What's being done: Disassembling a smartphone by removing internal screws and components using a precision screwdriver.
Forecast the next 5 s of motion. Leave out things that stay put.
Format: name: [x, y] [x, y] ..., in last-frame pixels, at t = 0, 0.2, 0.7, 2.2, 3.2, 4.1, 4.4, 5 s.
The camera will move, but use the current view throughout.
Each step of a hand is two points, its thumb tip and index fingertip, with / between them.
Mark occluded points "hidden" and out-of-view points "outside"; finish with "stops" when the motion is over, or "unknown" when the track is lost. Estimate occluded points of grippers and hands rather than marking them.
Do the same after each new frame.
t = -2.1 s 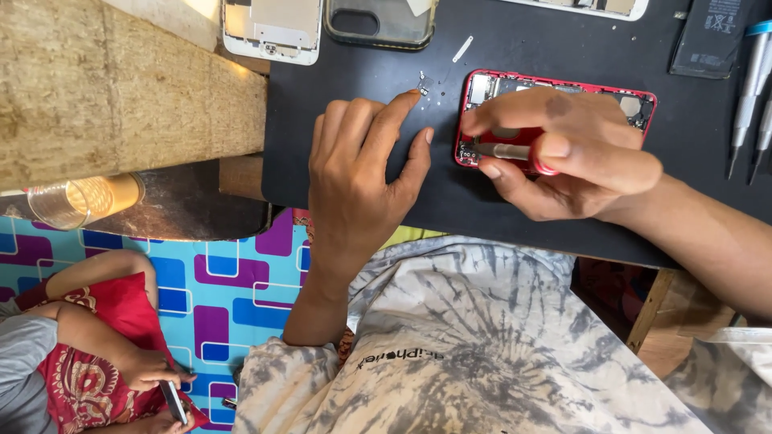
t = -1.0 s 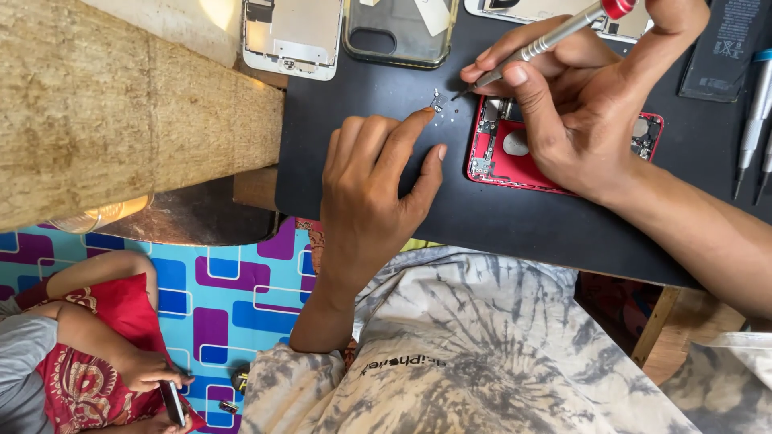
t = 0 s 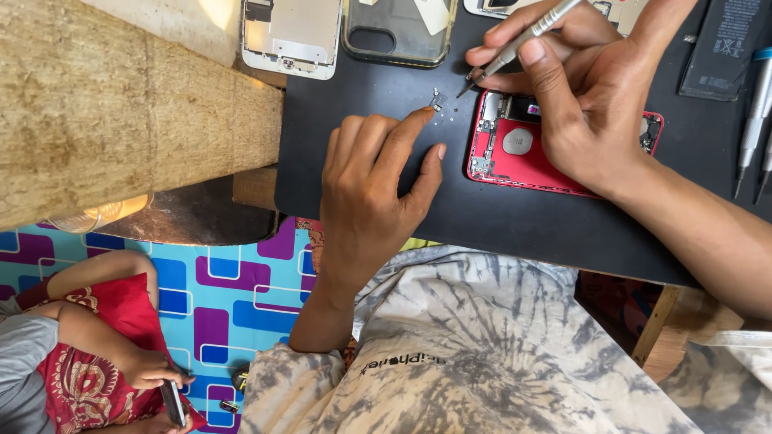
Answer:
red-capped precision screwdriver: [537, 29] [538, 29] [538, 28] [557, 160] [512, 188] [523, 200] [531, 198] [560, 195]
right hand: [534, 40]/outside [534, 39]/outside [534, 41]/outside [530, 164]/[624, 134] [479, 204]/[525, 187] [478, 179]/[550, 159] [489, 175]/[551, 156] [495, 181]/[549, 139]

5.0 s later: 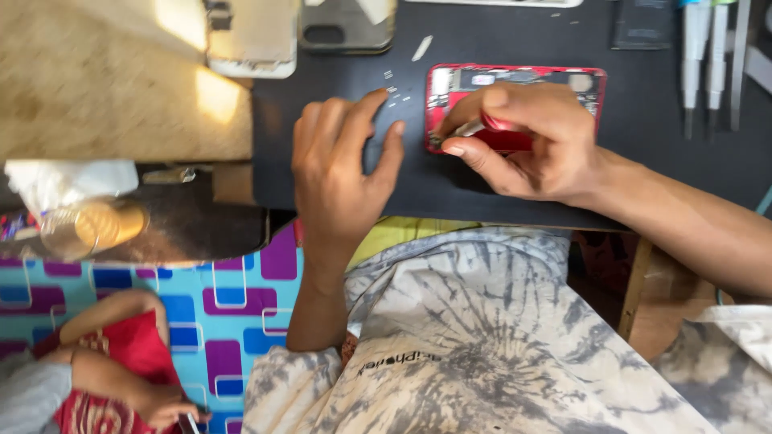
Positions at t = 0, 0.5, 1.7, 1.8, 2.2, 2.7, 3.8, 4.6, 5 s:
red-capped precision screwdriver: [473, 127] outside [735, 37] stops
small metal bracket: [392, 90] [392, 90] [384, 76] [383, 76] [442, 131] [431, 131] [432, 135] [437, 135] hidden
left hand: [395, 124]/[387, 95] [399, 121]/[396, 85] [376, 116]/[369, 79] [377, 116]/[372, 81] [379, 121]/[374, 85] [379, 120]/[378, 84] [423, 144]/[427, 139] [441, 158]/[431, 139] [445, 158]/[431, 133]
right hand: [450, 150]/[479, 95] outside [395, 84]/[402, 61] [394, 86]/[397, 62] [457, 143]/[458, 116] [447, 135]/[452, 123] [452, 140]/[445, 129] [468, 141]/[440, 129] [642, 33]/[638, 5]

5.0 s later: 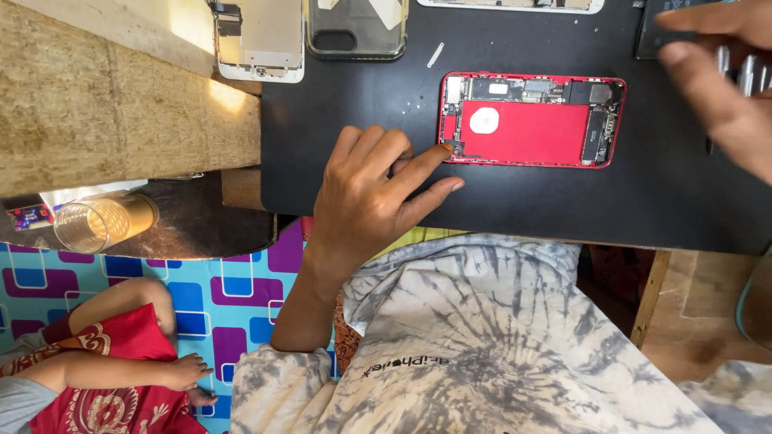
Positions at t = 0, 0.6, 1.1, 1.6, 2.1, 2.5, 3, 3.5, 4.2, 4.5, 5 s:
green-capped precision screwdriver: [747, 75] [747, 75] outside [483, 3] [478, 6] [477, 9] [484, 7] [483, 13] stops
left hand: [459, 176]/[446, 150] [476, 173]/[473, 144] [475, 179]/[469, 148] [458, 180]/[446, 153] stops
right hand: [671, 51]/[669, 21] outside outside [462, 48]/outside [459, 48]/outside [460, 44]/outside [464, 47]/outside [465, 48]/outside [464, 49]/outside [466, 47]/outside [466, 43]/outside

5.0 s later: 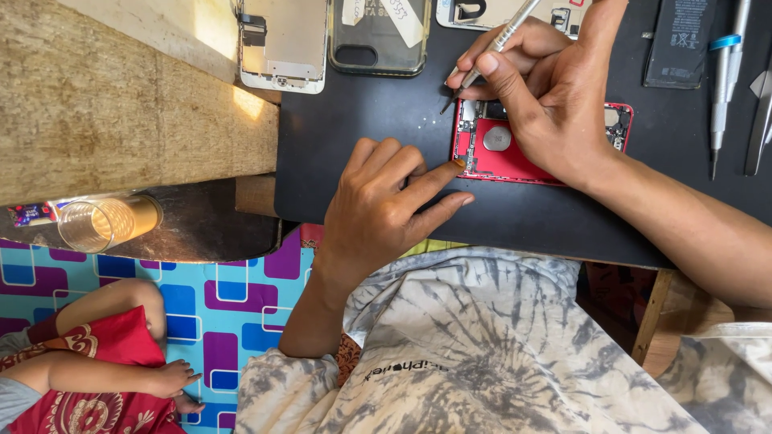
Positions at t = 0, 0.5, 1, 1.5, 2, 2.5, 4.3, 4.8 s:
green-capped precision screwdriver: [502, 39] [502, 43] [521, 68] [549, 143] [541, 142] [517, 165] hidden outside
left hand: [471, 191]/[460, 168] [471, 193]/[459, 170] [473, 197]/[461, 169] [476, 198]/[463, 167] [475, 197]/[463, 168] [474, 195]/[463, 165] [491, 201]/[484, 164] [492, 201]/[487, 165]
right hand: [483, 60]/outside [483, 62]/outside [506, 78]/outside [513, 156]/[609, 109] [509, 155]/[594, 111] [489, 169]/[546, 138] outside [757, 101]/outside

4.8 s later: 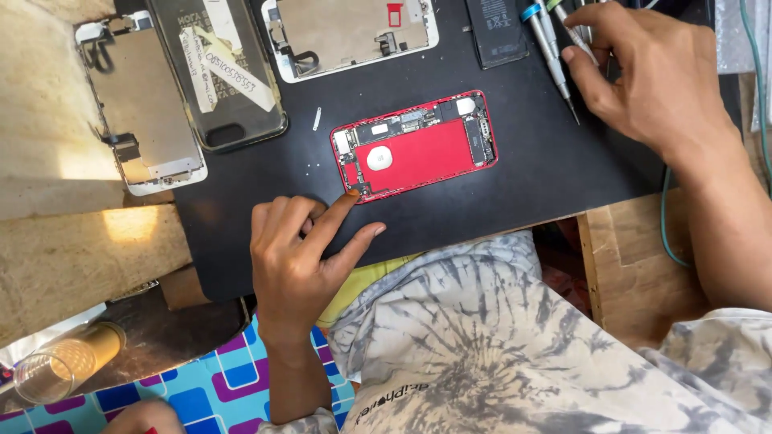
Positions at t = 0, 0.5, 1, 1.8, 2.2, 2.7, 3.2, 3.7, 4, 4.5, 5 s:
red-capped precision screwdriver: hidden [626, 6] [475, 67] [301, 96] [304, 94] [302, 94] [316, 87] [426, 116] [427, 151] [419, 116] [392, 68]
green-capped precision screwdriver: [577, 39] [555, 79] stops
left hand: [381, 226]/[358, 198] [377, 219]/[354, 193] [361, 239]/[337, 215] [354, 232]/[330, 208] [354, 235]/[330, 210] [354, 235]/[330, 210] [356, 234]/[332, 210] [361, 229]/[339, 207] stops
right hand: [578, 48]/[579, 17] [623, 15]/[626, 14] [445, 79]/[448, 85] [308, 128]/[301, 37] [310, 117]/[317, 29] [308, 117]/[310, 34] [323, 87]/[337, 2] [423, 129]/[445, 93] [416, 164]/[435, 148] [423, 124]/[424, 76] [405, 54]/[388, 45]

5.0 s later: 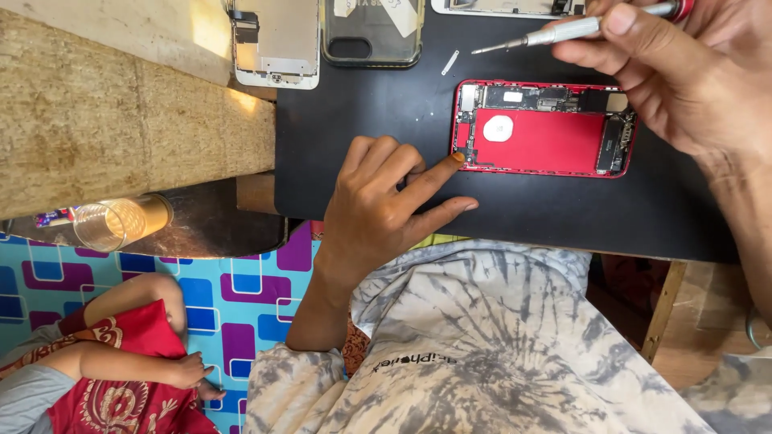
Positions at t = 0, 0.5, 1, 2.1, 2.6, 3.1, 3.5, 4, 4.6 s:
red-capped precision screwdriver: [585, 28] [593, 22] [537, 81] [503, 130] [484, 149] [487, 137] [488, 142] [493, 152] [501, 134]
right hand: [612, 16]/outside outside [533, 79]/[608, 24] [487, 155]/[529, 107] [466, 163]/[491, 149] [456, 155]/[493, 117] [459, 156]/[492, 123] [468, 163]/[516, 158] [478, 154]/[527, 112]

